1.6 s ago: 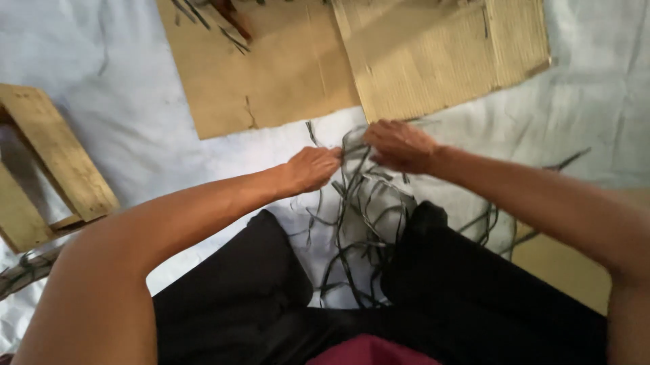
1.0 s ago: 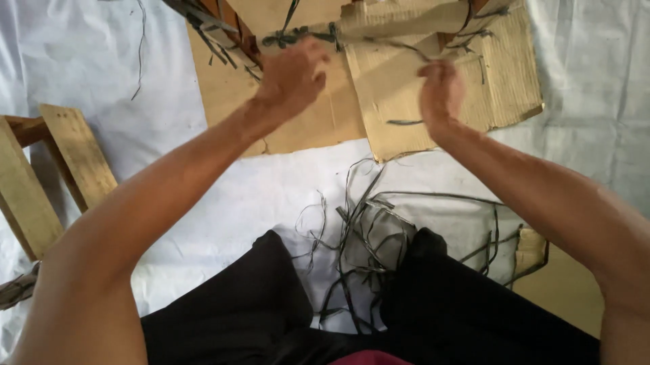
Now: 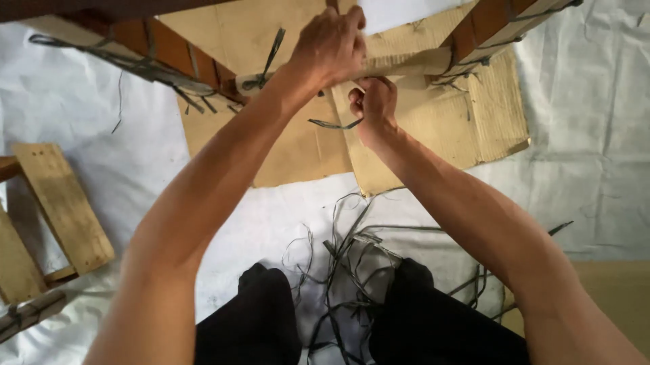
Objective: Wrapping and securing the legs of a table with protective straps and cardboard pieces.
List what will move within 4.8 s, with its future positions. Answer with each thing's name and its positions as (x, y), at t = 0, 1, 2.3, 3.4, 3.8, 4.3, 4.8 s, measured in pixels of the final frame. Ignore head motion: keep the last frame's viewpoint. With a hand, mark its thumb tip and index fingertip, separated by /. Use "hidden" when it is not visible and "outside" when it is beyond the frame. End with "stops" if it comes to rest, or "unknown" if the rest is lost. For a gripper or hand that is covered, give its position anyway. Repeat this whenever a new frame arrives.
short dark strap: (350, 123) (364, 95) (365, 34) (369, 55) (363, 57) (362, 63) (362, 53)
left hand: (362, 41)/(356, 23) (368, 51)/(356, 50) (363, 30)/(357, 33) (373, 41)/(366, 30) (372, 26)/(359, 27) (366, 7)/(360, 13) (361, 6)/(354, 11)
right hand: (363, 81)/(364, 81) (366, 112)/(357, 122) (362, 4)/(367, 6) (355, 71)/(357, 68) (357, 67)/(354, 86) (358, 74)/(357, 80) (358, 91)/(356, 98)

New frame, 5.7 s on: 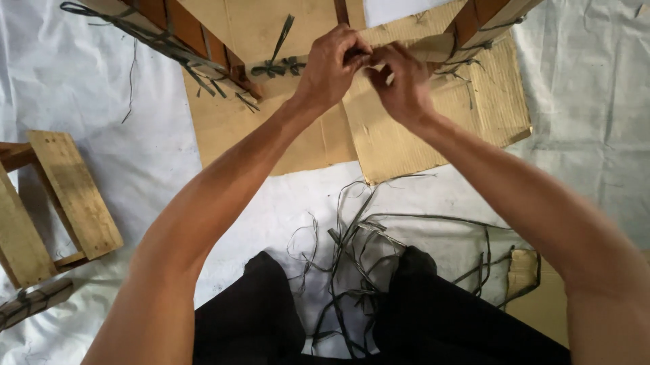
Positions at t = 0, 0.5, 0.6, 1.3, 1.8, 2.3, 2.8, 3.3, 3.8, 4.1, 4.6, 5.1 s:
short dark strap: (368, 59) (369, 55) (369, 58) (372, 61) (371, 62) (373, 65) (373, 67) (378, 70) (382, 71) (380, 72) stops
left hand: (372, 54)/(366, 50) (365, 50)/(357, 48) (369, 53)/(362, 49) (369, 46)/(367, 42) (370, 59)/(354, 39) (359, 43)/(362, 35) (364, 45)/(367, 40) (370, 61)/(371, 56) (380, 71)/(371, 66) (372, 65)/(368, 64) (372, 60)/(362, 65) (369, 63)/(372, 57)
right hand: (373, 61)/(375, 58) (380, 48)/(380, 45) (380, 49)/(379, 43) (372, 54)/(369, 52) (371, 47)/(369, 50) (377, 48)/(370, 48) (383, 48)/(373, 50) (378, 49)/(374, 55) (381, 55)/(381, 53) (380, 58)/(377, 53) (387, 66)/(387, 61) (383, 62)/(390, 58)

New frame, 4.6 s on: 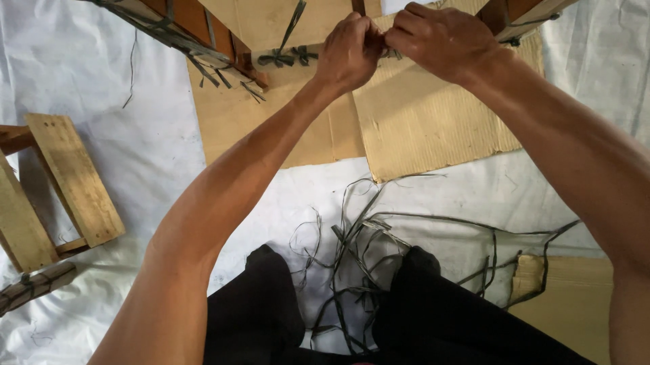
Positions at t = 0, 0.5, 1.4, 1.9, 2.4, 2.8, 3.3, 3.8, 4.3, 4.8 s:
short dark strap: (389, 51) (388, 50) (390, 52) (389, 60) (428, 45) stops
tangled bunch of dark straps: (355, 258) (355, 258) (355, 258) (355, 258) (355, 258) (355, 258) (355, 258) (370, 244) (375, 244) (387, 213)
left hand: (385, 36)/(373, 41) (382, 40)/(384, 33) (387, 47)/(380, 38) (373, 82)/(379, 77) (355, 166)/(347, 158) (355, 182)/(347, 174) (362, 184)/(354, 177) (373, 197)/(373, 186) (390, 204)/(391, 193) (392, 208)/(387, 189)
right hand: (402, 43)/(402, 38) (397, 39)/(406, 35) (404, 46)/(401, 40) (408, 39)/(402, 38) (466, 156)/(462, 144) (454, 259)/(458, 256) (572, 275)/(593, 285) (532, 232)/(535, 229) (491, 205)/(501, 197) (524, 265)/(557, 278)

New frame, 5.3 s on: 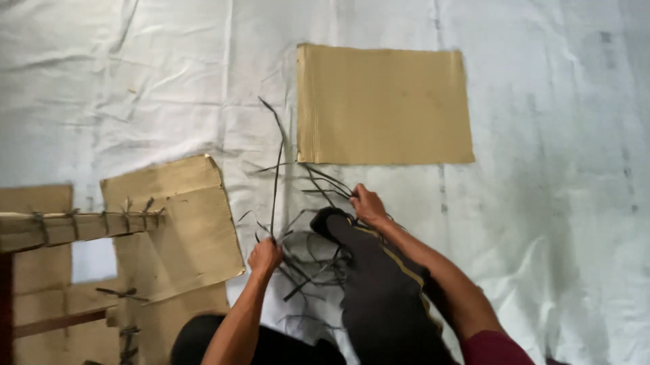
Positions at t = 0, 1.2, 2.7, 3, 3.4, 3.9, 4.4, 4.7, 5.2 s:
short dark strap: hidden hidden hidden hidden (287, 291) (280, 281) (315, 255) (313, 247) (369, 206)
tangled bunch of dark straps: (305, 238) (352, 245) (382, 216) (334, 262) (347, 316) stops
left hand: (278, 247)/(274, 245) (320, 247)/(315, 234) (377, 258)/(378, 245) (333, 303)/(329, 298) (286, 312)/(286, 307) (262, 286)/(257, 286) (308, 254)/(302, 252) (299, 244)/(294, 243) (266, 226)/(254, 224)
right hand: (351, 199)/(355, 193) (414, 195)/(415, 182) (499, 187)/(495, 187) (388, 215)/(386, 214) (287, 303)/(293, 304) (300, 280)/(305, 274) (319, 259)/(323, 256) (326, 250)/(331, 249) (371, 204)/(372, 208)

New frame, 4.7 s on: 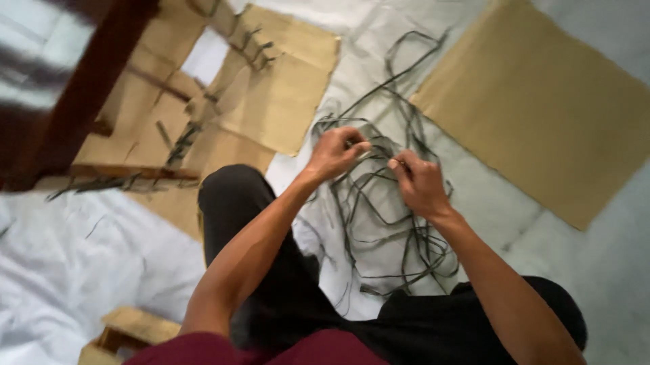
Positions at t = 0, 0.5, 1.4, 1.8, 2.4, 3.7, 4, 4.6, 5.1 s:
short dark strap: (382, 156) (458, 143) (564, 179) (584, 179) (572, 194) (331, 67) (315, 61) hidden hidden
tangled bunch of dark straps: (388, 193) (388, 193) (424, 161) (418, 166) (435, 108) (433, 82) stops
left hand: (370, 148)/(365, 147) (347, 121)/(338, 115) (463, 209)/(410, 176) (415, 195)/(403, 176) (429, 88)/(418, 83) (320, 67)/(327, 75) (303, 56)/(307, 64) (301, 100)/(297, 101) (318, 94)/(317, 73)
right hand: (393, 162)/(397, 165) (462, 141)/(460, 147) (619, 121)/(606, 133) outside/(635, 135) (643, 127)/(626, 142) (325, 71)/(329, 68) (321, 74)/(323, 68) (393, 51)/(394, 50) (341, 72)/(340, 74)

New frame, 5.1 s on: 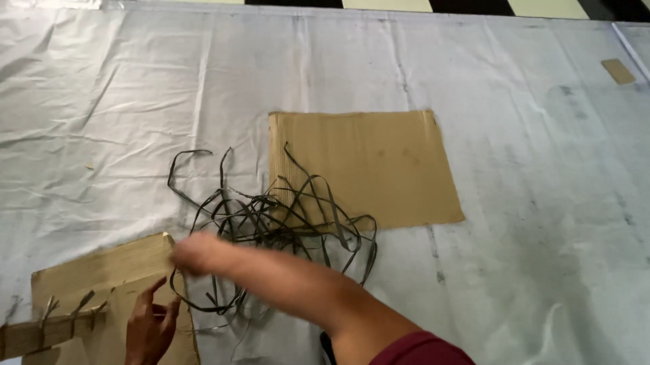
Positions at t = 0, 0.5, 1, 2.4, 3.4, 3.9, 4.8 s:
short dark strap: hidden (174, 289) (174, 287) (173, 292) (169, 330) (133, 357) outside
left hand: (176, 300)/(163, 283) (171, 300)/(177, 290) (176, 295)/(179, 291) (180, 294)/(178, 293) outside outside (37, 362)/(51, 360)
right hand: (188, 265)/(188, 267) (191, 283)/(185, 286) (190, 283)/(183, 287) (180, 288)/(181, 285) (182, 332)/(183, 322) (142, 355)/(149, 351) (112, 356)/(116, 357)

